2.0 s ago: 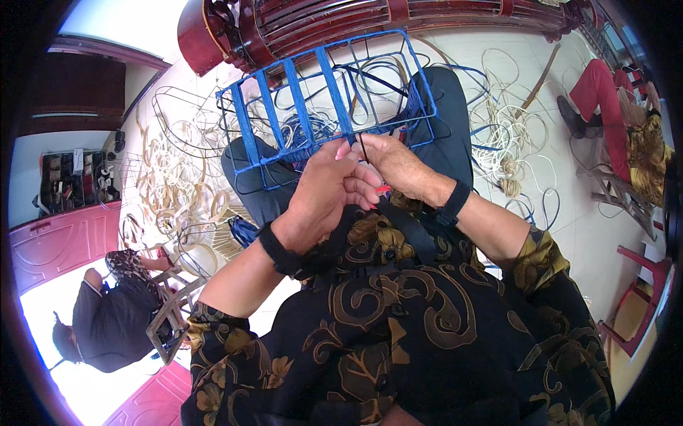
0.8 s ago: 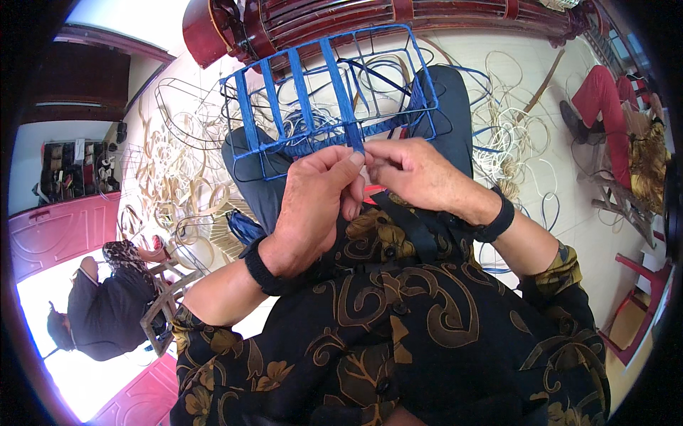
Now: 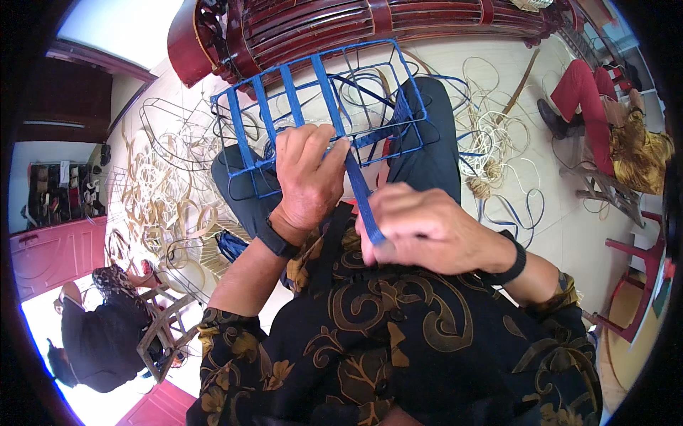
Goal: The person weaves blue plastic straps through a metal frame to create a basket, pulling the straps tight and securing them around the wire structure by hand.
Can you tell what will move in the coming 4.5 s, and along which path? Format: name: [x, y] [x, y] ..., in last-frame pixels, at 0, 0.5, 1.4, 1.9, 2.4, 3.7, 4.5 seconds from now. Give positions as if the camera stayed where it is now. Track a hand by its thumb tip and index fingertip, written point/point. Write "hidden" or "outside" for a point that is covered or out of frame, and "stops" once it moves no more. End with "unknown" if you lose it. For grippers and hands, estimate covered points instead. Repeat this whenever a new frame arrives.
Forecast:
bunch of blue plastic straps: [363, 197] [506, 218] [360, 187] [364, 190] [444, 225] [401, 217] [421, 201]
right hand: [379, 271]/[392, 254] [638, 271]/[630, 273] [371, 190]/[378, 174] [403, 190]/[394, 171] [619, 320]/[622, 322] [439, 193]/[434, 174] [571, 206]/[576, 196]

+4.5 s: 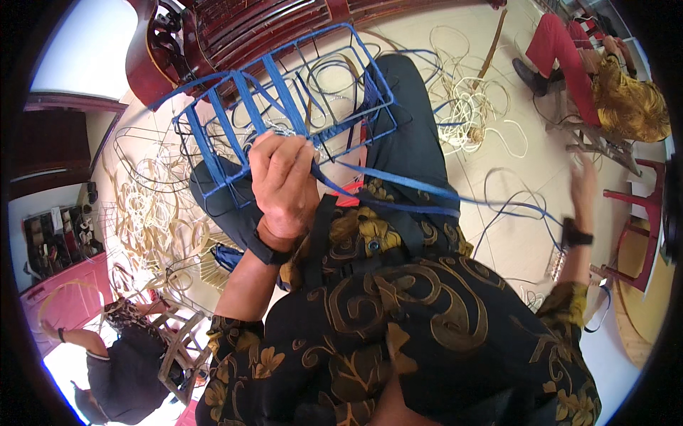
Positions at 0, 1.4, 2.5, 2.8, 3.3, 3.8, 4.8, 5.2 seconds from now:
blue wire basket frame: [284, 109] [275, 114] [275, 115] [273, 117] [271, 116] [264, 113] [273, 104] [278, 101]
bunch of blue plastic straps: [400, 183] [342, 154] [322, 156] [320, 156] [307, 137] [290, 114] [303, 122] [317, 59]
left hand: [307, 160]/[310, 145] [320, 157]/[317, 139] [308, 156]/[312, 142] [307, 155]/[309, 144] [303, 145]/[299, 136] [295, 146]/[298, 127] [301, 139]/[303, 134] [299, 140]/[300, 134]
right hand: [565, 166]/[568, 155] [340, 164]/[345, 155] [331, 163]/[342, 164] [332, 164]/[343, 163] [315, 136]/[333, 132] [280, 99]/[287, 92] [287, 113]/[284, 108] [334, 127]/[329, 124]

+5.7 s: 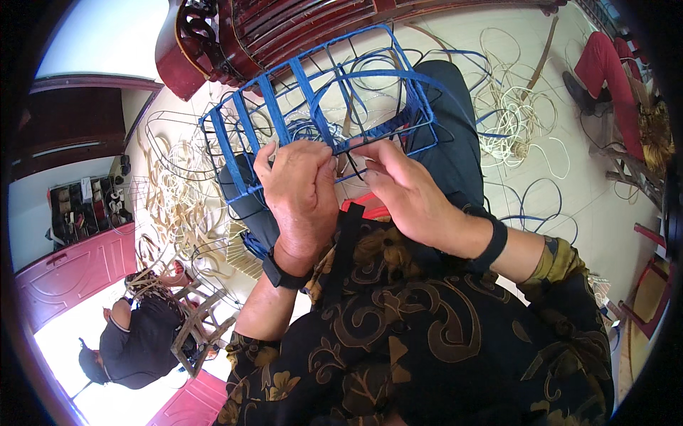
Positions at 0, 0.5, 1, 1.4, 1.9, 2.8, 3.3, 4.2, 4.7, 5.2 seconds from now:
blue wire basket frame: [317, 110] [314, 111] [313, 116] [314, 115] [311, 117] [315, 118] [311, 117] [313, 117] [313, 121] [314, 125]
bunch of blue plastic straps: [361, 75] [360, 74] [361, 99] [369, 113] [359, 154] [365, 165] [365, 169] [388, 194] [422, 186] [437, 194]
left hand: [326, 160]/[329, 156] [330, 155]/[330, 154] [328, 155]/[330, 153] [330, 154]/[331, 149] [328, 157]/[328, 151] [323, 164]/[326, 155] [334, 166]/[338, 159] [338, 160]/[345, 154] [342, 162]/[347, 162] [343, 162]/[349, 167]
right hand: [371, 174]/[356, 153] [346, 146]/[329, 140] [348, 148]/[335, 151] [355, 151]/[353, 150] [375, 167]/[381, 165] [400, 178]/[404, 174] [378, 186]/[391, 193] [401, 237]/[413, 228] [467, 263]/[475, 244] [495, 262]/[492, 253]

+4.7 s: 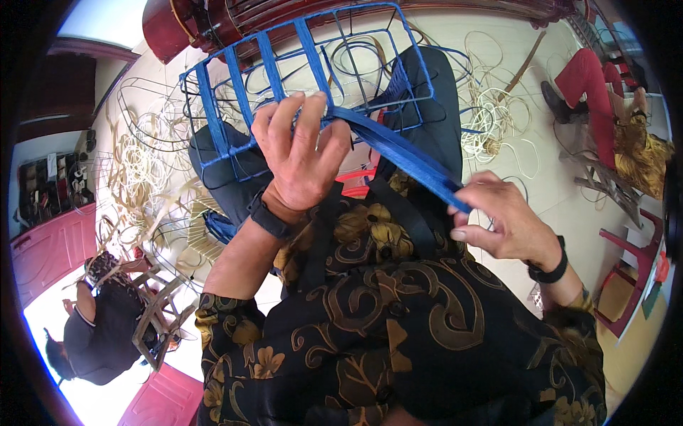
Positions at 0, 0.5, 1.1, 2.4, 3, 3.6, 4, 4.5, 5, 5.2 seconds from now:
bunch of blue plastic straps: [411, 160] [420, 174] [370, 145] [361, 146] [356, 142] [366, 138] [382, 141] [417, 150] [411, 174] [394, 86]
left hand: [330, 129]/[338, 128] [332, 129]/[340, 132] [327, 133]/[338, 132] [327, 136]/[338, 135] [326, 156]/[331, 140] [336, 125]/[350, 132] [329, 126]/[340, 131] [322, 132]/[335, 137] stops
right hand: [455, 238]/[463, 220] [478, 242]/[473, 234] [387, 166]/[399, 151] [363, 165]/[371, 170] [364, 159]/[366, 180] [363, 164]/[370, 177] [397, 165]/[413, 175] [484, 180]/[488, 190] [501, 200]/[498, 186] [373, 166]/[359, 136]

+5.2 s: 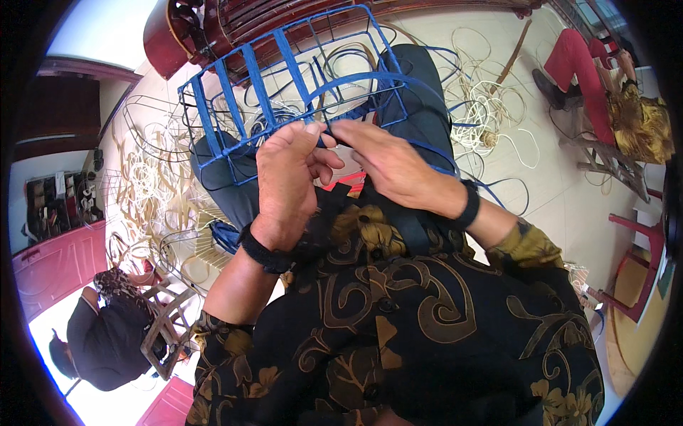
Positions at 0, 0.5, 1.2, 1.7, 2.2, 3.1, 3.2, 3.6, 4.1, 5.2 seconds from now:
bunch of blue plastic straps: [368, 77] [350, 147] [339, 138] [392, 147] [413, 177] [431, 187] [429, 190] [364, 152] [430, 170] [435, 166]
left hand: [309, 124]/[323, 128] [313, 129]/[321, 135] [313, 130]/[325, 142] [309, 128]/[326, 139] [312, 129]/[325, 137] [311, 128]/[322, 139] [308, 128]/[320, 139] [311, 127]/[321, 137] [309, 131]/[320, 142] [318, 127]/[329, 138]
right hand: [357, 154]/[341, 127] [377, 175]/[368, 154] [329, 115]/[322, 138] [469, 186]/[466, 183] [529, 194]/[527, 186] [550, 280]/[560, 278] [567, 302]/[578, 296] [394, 170]/[389, 154] [580, 281]/[587, 276] [583, 268]/[588, 265]

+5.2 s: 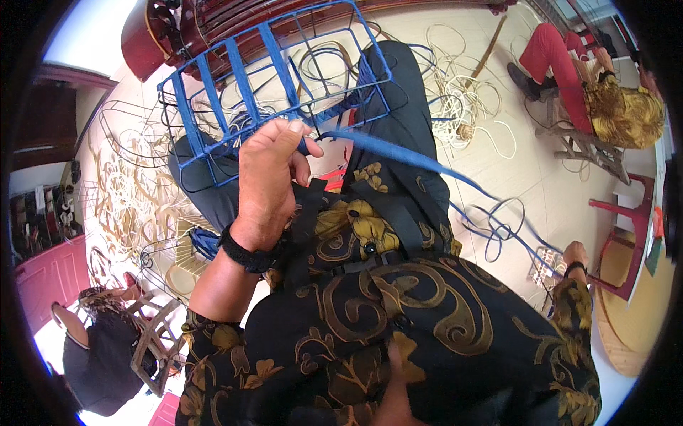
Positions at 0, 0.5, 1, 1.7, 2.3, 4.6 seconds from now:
blue wire basket frame: [274, 85] [262, 89] [258, 93] [264, 83] [267, 83] [258, 83]
bunch of blue plastic straps: [411, 158] [313, 136] [304, 122] [309, 118] [311, 124] [316, 58]
left hand: [296, 120]/[307, 132] [296, 131]/[306, 137] [327, 147]/[335, 158] [284, 119]/[287, 102] [276, 121]/[283, 105] [280, 116]/[293, 100]
right hand: [565, 245]/[570, 242] [341, 144]/[332, 131] [312, 131]/[314, 136] [320, 117]/[330, 137] [324, 131]/[329, 144] outside

